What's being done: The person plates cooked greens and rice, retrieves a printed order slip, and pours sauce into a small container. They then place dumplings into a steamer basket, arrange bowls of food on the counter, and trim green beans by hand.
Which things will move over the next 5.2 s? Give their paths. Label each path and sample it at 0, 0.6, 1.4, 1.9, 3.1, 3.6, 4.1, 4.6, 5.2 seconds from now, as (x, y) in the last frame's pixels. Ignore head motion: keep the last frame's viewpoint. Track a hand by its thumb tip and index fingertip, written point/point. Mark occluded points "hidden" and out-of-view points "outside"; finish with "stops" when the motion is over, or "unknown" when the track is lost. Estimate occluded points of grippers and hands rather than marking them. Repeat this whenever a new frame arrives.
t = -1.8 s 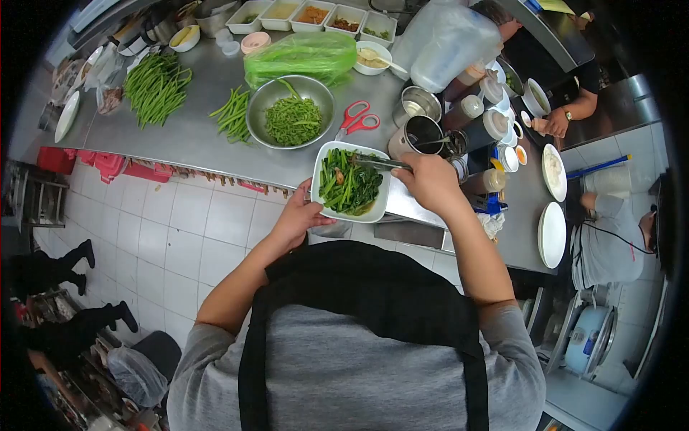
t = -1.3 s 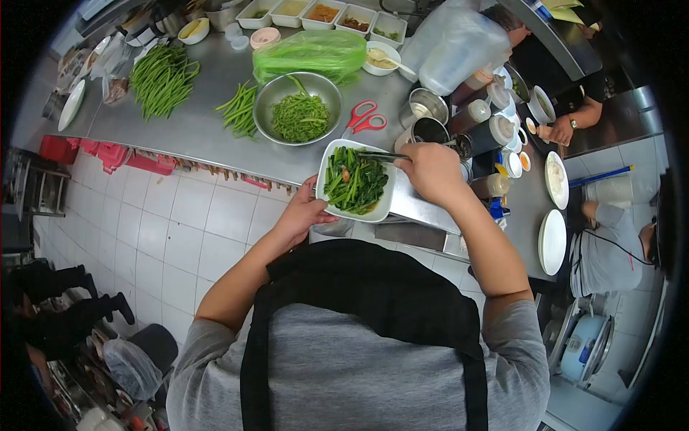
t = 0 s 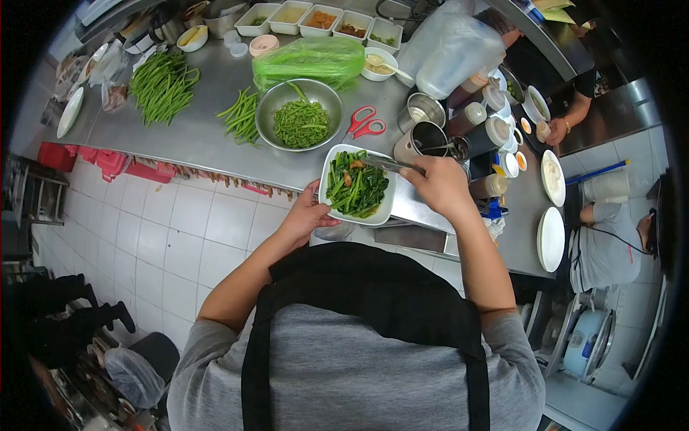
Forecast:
square white bowl of cooked greens: (357, 184) (254, 192) (196, 101) stops
metal tongs: (392, 163) (427, 110) hidden hidden hidden hidden hidden hidden hidden
small metal rice cup: hidden hidden hidden hidden (537, 211) (537, 211) (543, 214) (543, 245) (557, 246)
left hand: (330, 210)/(326, 182) (221, 227)/(221, 202) (196, 139)/(192, 136) (223, 107)/(217, 94) unknown
right hand: (404, 174)/(411, 171) (439, 106)/(447, 105) (378, 214)/(377, 211) (346, 207)/(351, 202) (358, 209)/(362, 201) (537, 248)/(537, 247) (537, 240)/(530, 236) (551, 255)/(544, 238) (554, 246)/(564, 239)

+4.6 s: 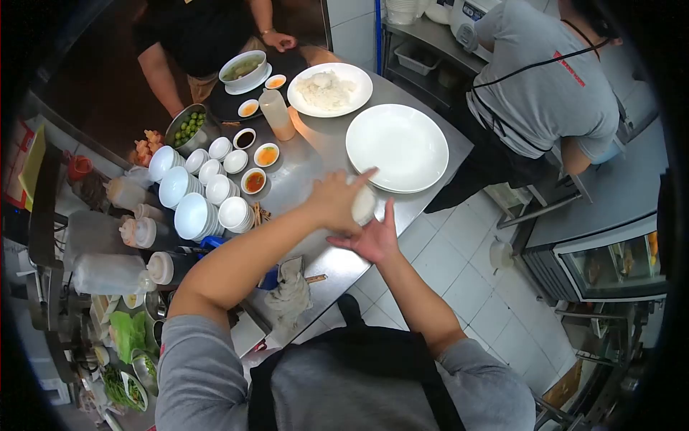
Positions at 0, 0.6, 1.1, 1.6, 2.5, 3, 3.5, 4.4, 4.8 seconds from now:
small metal rice cup: (363, 205) (406, 147) (415, 150) (374, 145) outside outside outside (121, 430) (118, 428)
large white plate: (396, 148) (394, 147) (401, 141) (350, 145) outside outside outside (117, 430) (113, 426)
left hand: (358, 235)/(372, 170) (352, 156)/(343, 143) (369, 151)/(352, 132) (300, 169)/(286, 146) outside outside outside outside outside
right hand: (387, 198)/(354, 197) (398, 161)/(400, 131) (436, 156)/(440, 146) (382, 219)/(383, 202) outside outside outside (120, 429)/(120, 424) outside/(122, 426)

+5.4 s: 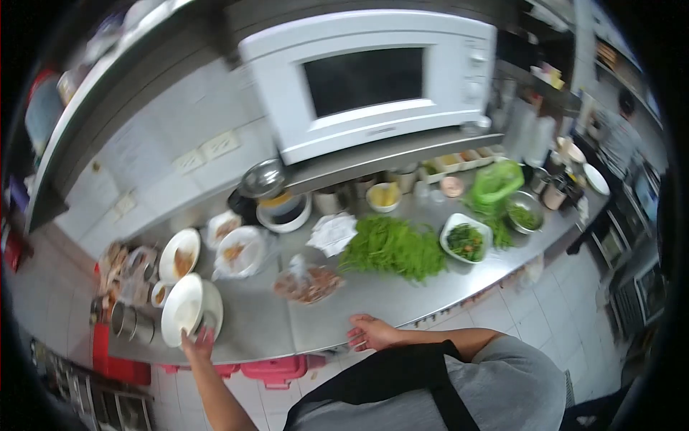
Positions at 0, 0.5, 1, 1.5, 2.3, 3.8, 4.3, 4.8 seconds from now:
printed order slip: hidden (527, 36) (527, 36) (533, 40) (539, 40) (563, 98) (549, 76) (549, 82)
printed order slip: hidden hidden hidden hidden hidden (569, 76) (552, 56) (548, 61)
left hand: (180, 328)/(195, 329) (395, 232)/(377, 219) (567, 82)/(563, 79) (532, 40)/(530, 35) (544, 51)/(541, 46) (554, 30)/(552, 14) (556, 63)/(540, 39) (554, 72)/(543, 43)
right hand: (352, 320)/(350, 322) (521, 301)/(514, 293) (581, 265)/(576, 262) (589, 230)/(586, 229) (600, 161)/(597, 155) (571, 97)/(566, 79) (561, 80)/(550, 48) (558, 72)/(553, 57)

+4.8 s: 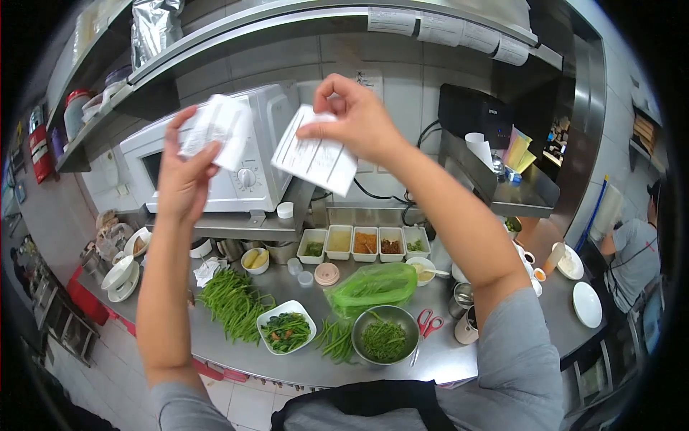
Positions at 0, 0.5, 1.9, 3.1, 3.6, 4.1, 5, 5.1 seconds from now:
printed order slip: (315, 152) (332, 37) hidden hidden hidden hidden hidden hidden
printed order slip: (219, 131) (82, 329) hidden hidden hidden hidden hidden hidden
left hand: (217, 147)/(198, 112) (86, 344)/(60, 315) unknown
right hand: (304, 129)/(316, 102) (345, 38)/(340, 27) (49, 334)/(44, 322) unknown

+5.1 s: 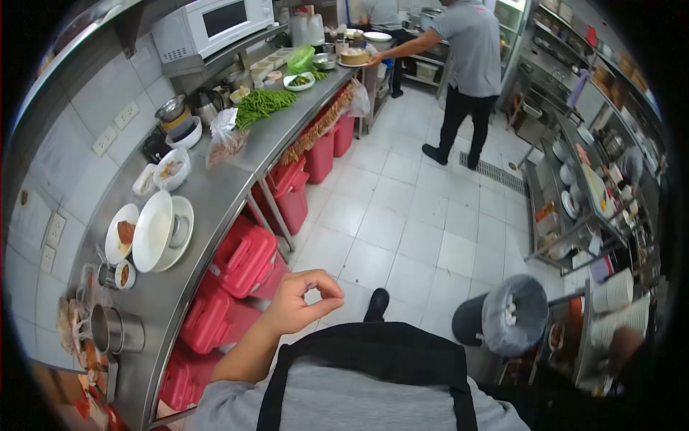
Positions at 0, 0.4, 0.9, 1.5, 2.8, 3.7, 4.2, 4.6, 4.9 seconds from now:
small metal rice cup: hidden hidden hidden (374, 14) (365, 31) (379, 16) (389, 33) (348, 58) (307, 81)
large white plate: (377, 37) (377, 37) (377, 37) (377, 37) (381, 36) (370, 19) (381, 48) (339, 77) (297, 102)
left hand: (341, 300)/(337, 296) (361, 126)/(360, 126) (339, 75)/(343, 79) (361, 63)/(363, 66) (356, 38)/(356, 39) (389, 22)/(387, 21) (402, 43)/(394, 50) (375, 76)/(374, 78) (335, 137)/(330, 141)
right hand: (442, 381)/(441, 379) (450, 227)/(450, 227) (425, 164)/(427, 168) (434, 112)/(433, 114) (392, 38)/(389, 39) (386, 13)/(379, 16) (375, 37)/(375, 44) (336, 59)/(337, 66) (297, 80)/(299, 89)

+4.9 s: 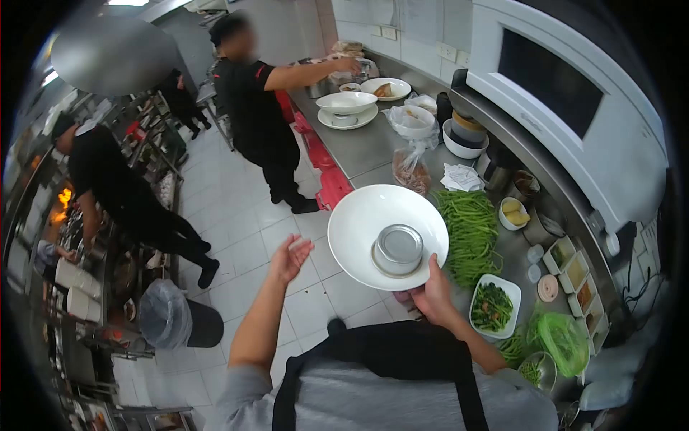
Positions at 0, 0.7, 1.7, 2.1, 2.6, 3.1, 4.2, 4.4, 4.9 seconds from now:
small metal rice cup: (397, 250) (366, 153) (360, 142) stops
large white plate: (388, 237) (367, 149) (365, 138) stops
sauce squeeze bottle: (580, 429) (580, 429) (580, 429) (580, 429) (580, 429) (582, 428) outside outside outside
left hand: (290, 234)/(300, 236) (336, 126)/(334, 126) (334, 122)/(331, 120) (446, 263)/(446, 265) (491, 415)/(492, 419) (514, 390)/(517, 392) (524, 417)/(528, 404) (517, 416)/(519, 404) (507, 415)/(508, 405)
right hand: (434, 255)/(415, 252) (383, 162)/(378, 166) (380, 191)/(379, 193) (424, 372)/(428, 367) unknown

